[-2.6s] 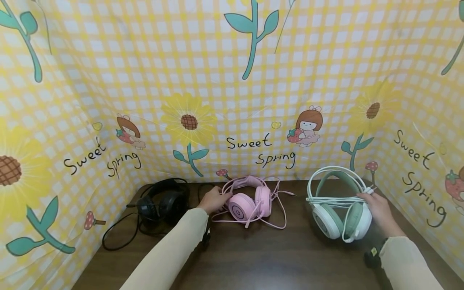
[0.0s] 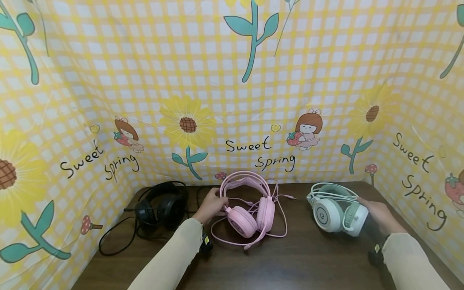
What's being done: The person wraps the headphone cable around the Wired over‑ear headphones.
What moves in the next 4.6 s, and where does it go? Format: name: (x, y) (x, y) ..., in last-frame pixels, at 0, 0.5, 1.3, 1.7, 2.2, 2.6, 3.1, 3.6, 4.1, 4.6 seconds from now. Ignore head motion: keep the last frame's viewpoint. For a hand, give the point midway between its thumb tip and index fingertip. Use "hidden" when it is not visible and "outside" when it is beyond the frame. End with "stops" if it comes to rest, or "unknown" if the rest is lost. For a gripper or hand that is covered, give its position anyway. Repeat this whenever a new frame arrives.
pink wired over-ear headphones: (248, 208) (248, 206) (246, 198) (246, 194) (245, 185) (249, 184) (252, 182) (254, 181) (256, 180) (258, 185)
left hand: (218, 195) (217, 193) (212, 189) (211, 187) (208, 185) (210, 185) (215, 185) (217, 184) (218, 183) (227, 191)
right hand: (349, 201) (351, 201) (346, 190) (334, 182) (319, 180) (308, 179) (289, 183) (281, 185) stops

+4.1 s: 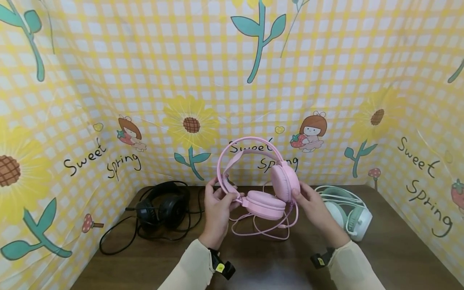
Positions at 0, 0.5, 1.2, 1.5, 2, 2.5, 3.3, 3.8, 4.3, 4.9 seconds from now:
pink wired over-ear headphones: (260, 181) (261, 187) (266, 191) (261, 198) (261, 203) (258, 208) (248, 204) (228, 185) stops
left hand: (221, 184) (230, 192) (228, 185) (222, 182) (224, 192) (218, 193) (200, 190) (177, 178) (177, 178) (183, 178)
right hand: (283, 184) (283, 183) (287, 180) (281, 183) (279, 187) (276, 191) (272, 195) (277, 196) (265, 202) (264, 203)

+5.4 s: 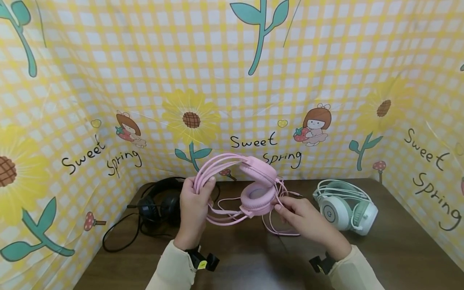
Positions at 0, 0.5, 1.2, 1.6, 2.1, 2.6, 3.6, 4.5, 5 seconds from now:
pink wired over-ear headphones: (241, 186) (252, 195) (253, 208) (257, 223) (259, 227) (262, 231) (266, 235) (276, 225) (265, 204)
left hand: (202, 179) (220, 189) (231, 193) (237, 200) (237, 200) (230, 197) (224, 198) (220, 191) (208, 184)
right hand: (267, 209) (270, 214) (270, 221) (270, 221) (274, 220) (283, 214) (284, 210) (282, 208) unknown

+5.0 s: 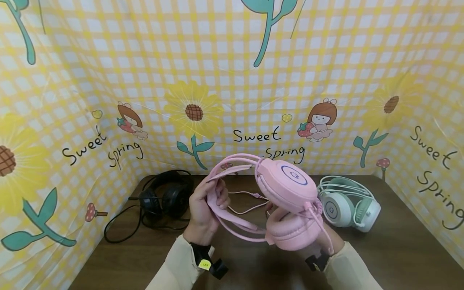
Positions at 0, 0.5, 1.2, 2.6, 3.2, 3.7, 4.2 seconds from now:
pink wired over-ear headphones: (269, 200) (259, 185) (245, 176) (225, 173) (225, 176) (231, 181) (229, 182)
left hand: (211, 178) (201, 174) (188, 170) (181, 165) (186, 166) (193, 168) (198, 170)

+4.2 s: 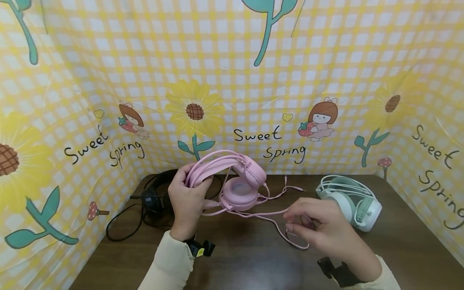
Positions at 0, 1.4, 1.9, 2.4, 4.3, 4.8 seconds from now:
pink wired over-ear headphones: (230, 181) (251, 219) (254, 227) (260, 236) (272, 216) (266, 198)
left hand: (198, 170) (224, 193) (223, 197) (217, 199) (215, 182) (210, 177)
right hand: (276, 221) (290, 213) stops

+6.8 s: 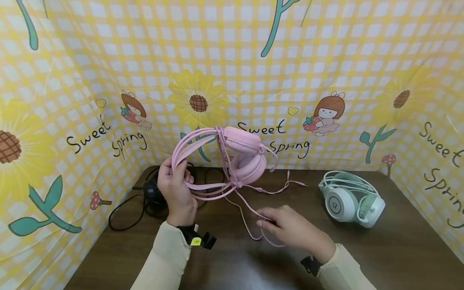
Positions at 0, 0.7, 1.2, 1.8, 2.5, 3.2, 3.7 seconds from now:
pink wired over-ear headphones: (223, 160) (219, 160) (216, 161) (225, 167) (234, 179) (243, 194) (245, 200)
left hand: (176, 157) (173, 156) (175, 155) (189, 158) (201, 163) (215, 173) (219, 177)
right hand: (248, 221) (250, 216) (253, 215) (261, 213) (269, 212) (279, 212) (285, 208)

